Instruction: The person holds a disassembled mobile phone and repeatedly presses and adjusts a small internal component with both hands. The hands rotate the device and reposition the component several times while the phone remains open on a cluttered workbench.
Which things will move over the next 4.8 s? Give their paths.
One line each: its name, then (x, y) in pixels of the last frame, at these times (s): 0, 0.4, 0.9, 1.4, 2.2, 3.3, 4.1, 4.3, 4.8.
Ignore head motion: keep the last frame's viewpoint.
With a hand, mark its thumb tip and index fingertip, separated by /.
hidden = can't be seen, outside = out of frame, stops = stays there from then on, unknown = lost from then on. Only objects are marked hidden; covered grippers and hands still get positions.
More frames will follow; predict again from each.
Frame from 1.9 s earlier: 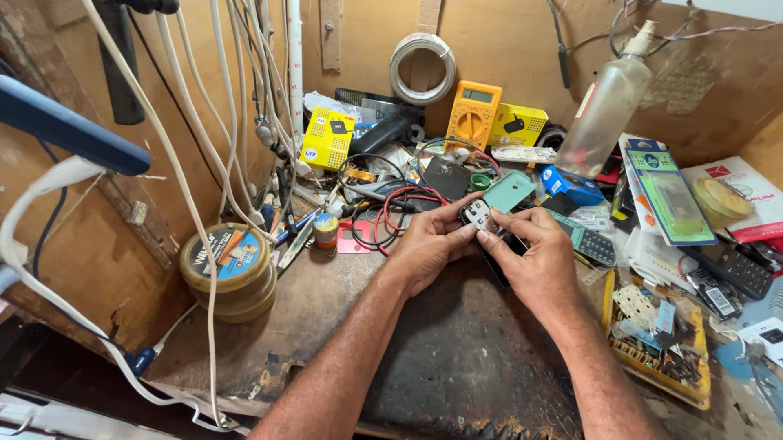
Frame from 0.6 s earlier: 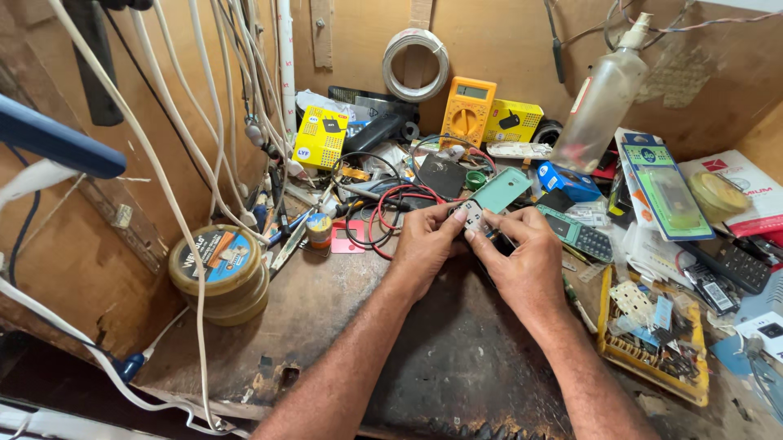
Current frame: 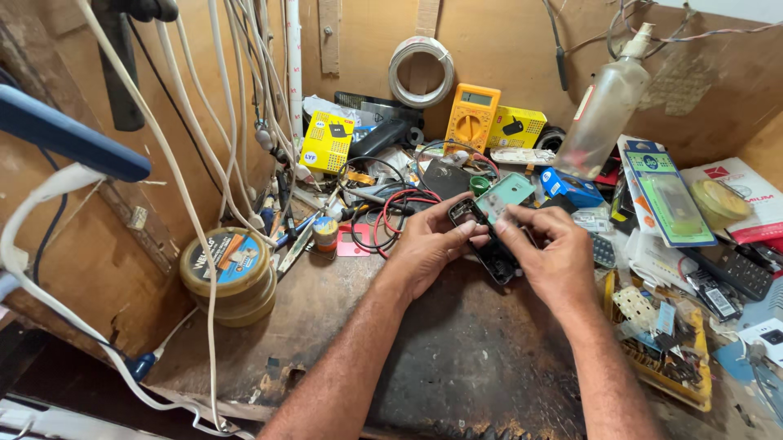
phone circuit board with screen: (511, 225) (549, 229) (520, 231) (511, 240) (505, 249) (531, 222) (526, 224) (531, 221) (553, 210)
black phone housing: (485, 243) (485, 247) (493, 260) (498, 268) (498, 268) (498, 268) (498, 268) (498, 268) (502, 253)
left hand: (476, 219)/(476, 188) (473, 215)/(477, 193) (470, 208)/(467, 194) (473, 200)/(480, 197) (470, 189)/(479, 201) (474, 229)/(455, 213) (456, 242)/(481, 213) (463, 225)/(469, 201) (514, 262)/(483, 206)
right hand: (501, 229)/(507, 208) (553, 205)/(539, 201) (534, 213)/(509, 222) (521, 222)/(498, 236) (512, 232)/(499, 242) (520, 216)/(525, 214) (516, 221)/(525, 218) (519, 218)/(528, 213) (542, 206)/(550, 203)

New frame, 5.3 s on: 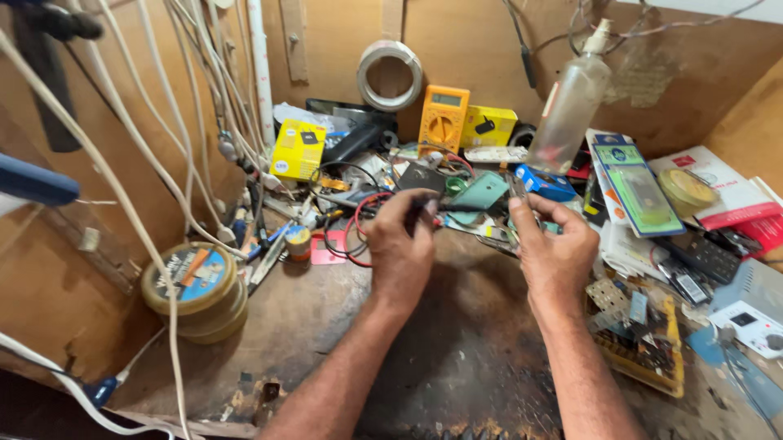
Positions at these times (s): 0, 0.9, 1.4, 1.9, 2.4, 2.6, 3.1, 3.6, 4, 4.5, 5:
phone circuit board with screen: (525, 205) (474, 225) (468, 228) stops
black phone housing: (426, 210) (465, 239) stops
left hand: (431, 207)/(432, 197) (449, 224)/(454, 210) (446, 227)/(455, 204) (448, 229)/(449, 199) (451, 226)/(456, 205) (449, 225)/(457, 205) (449, 227)/(457, 205) (449, 226)/(455, 200) (450, 224)/(456, 200) (450, 225)/(457, 204) (452, 227)/(459, 206)
right hand: (517, 201)/(523, 200) (464, 231)/(478, 212) (455, 237)/(470, 212) (453, 237)/(466, 212) stops

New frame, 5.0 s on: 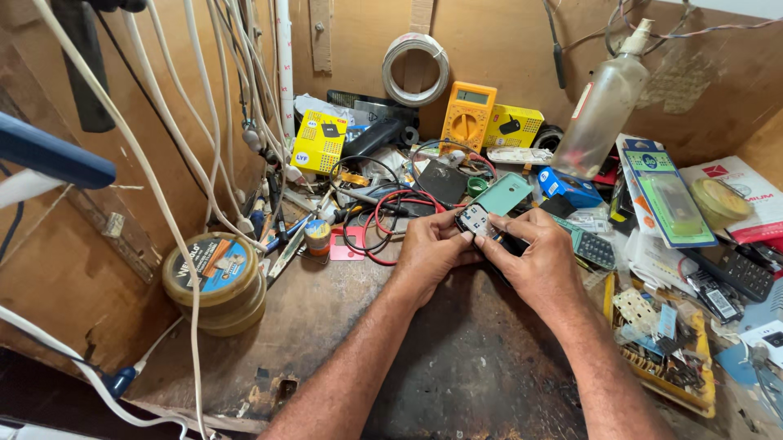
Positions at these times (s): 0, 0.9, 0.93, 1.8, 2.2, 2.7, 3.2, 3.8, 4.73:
phone circuit board with screen: (492, 232) (493, 230) (493, 230) (495, 237) (494, 237) (495, 248) (506, 261) stops
black phone housing: (488, 242) (491, 240) (491, 240) (494, 247) (492, 247) (495, 254) (507, 265) stops
left hand: (477, 228)/(484, 206) (471, 228)/(481, 208) (472, 227)/(482, 209) (471, 220)/(477, 220) (471, 220)/(476, 221) (471, 220)/(476, 217) (487, 227)/(490, 225) (486, 228)/(485, 226) (490, 231)/(490, 237)
right hand: (481, 243)/(490, 217) (487, 241)/(492, 217) (487, 241)/(492, 216) (483, 250)/(491, 220) (482, 249)/(491, 218) (505, 229)/(510, 219) (502, 230)/(498, 229) stops

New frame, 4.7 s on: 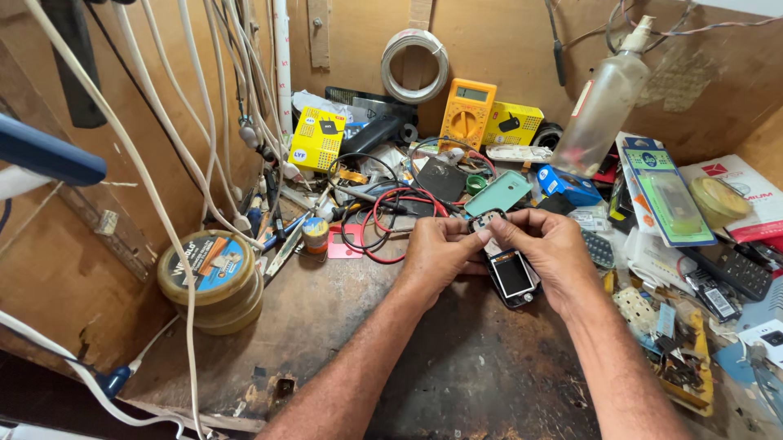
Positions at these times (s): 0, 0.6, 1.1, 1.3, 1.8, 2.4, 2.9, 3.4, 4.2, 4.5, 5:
phone circuit board with screen: (503, 258) (504, 259) (479, 254) (478, 257) stops
black phone housing: (504, 262) (507, 264) (479, 257) (479, 260) stops
right hand: (497, 224)/(496, 226) (501, 222)/(500, 221) (503, 226)/(503, 223) (501, 231)/(501, 228) (499, 222)/(494, 210) (509, 222)/(506, 218) (509, 222)/(508, 221) (510, 222)/(508, 218) (502, 219)/(502, 220) (504, 222)/(510, 220) (502, 225)/(508, 224)

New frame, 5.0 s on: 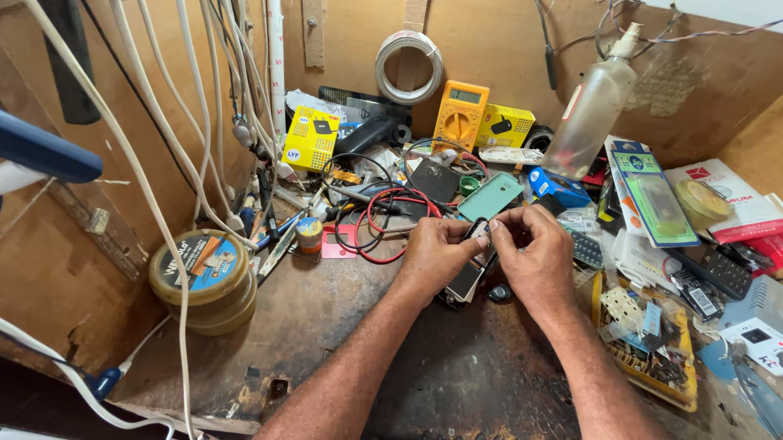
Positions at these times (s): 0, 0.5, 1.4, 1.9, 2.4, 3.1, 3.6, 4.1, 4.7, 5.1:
left hand: (489, 239)/(487, 234) (488, 242)/(479, 247) (486, 239)/(485, 238) stops

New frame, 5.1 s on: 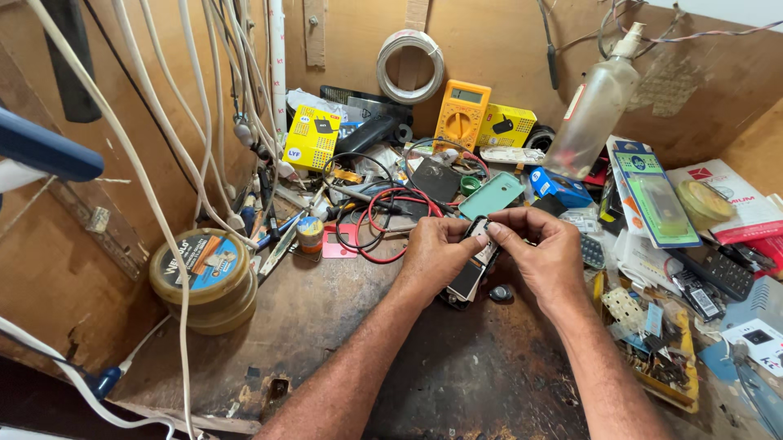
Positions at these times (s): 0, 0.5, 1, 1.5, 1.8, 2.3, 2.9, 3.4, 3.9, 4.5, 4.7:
phone circuit board with screen: (475, 259) (477, 260) (475, 261) (475, 260) (475, 261) (475, 260) (474, 260) (472, 257) (477, 258) (475, 260) (473, 242)
black phone housing: (476, 263) (478, 264) (476, 265) (476, 263) (476, 265) (476, 264) (475, 264) (473, 262) (476, 262) (474, 263) (472, 247)
left hand: (488, 237)/(487, 232) (488, 240)/(487, 235) (488, 241)/(486, 238) (489, 236)/(488, 236) (490, 240)/(488, 237) (490, 240)/(489, 235) (489, 240)/(485, 239) (487, 232)/(484, 225) (487, 239)/(483, 241) (486, 237)/(484, 235) (473, 223)/(478, 218)
right hand: (494, 228)/(493, 220) (499, 217)/(498, 220) (493, 220)/(493, 223) (498, 219)/(493, 222) (494, 222)/(493, 223) (503, 219)/(494, 221) (497, 221)/(494, 223) (509, 212)/(497, 220) (495, 229)/(492, 221) (490, 224)/(486, 223) (517, 207)/(502, 214)

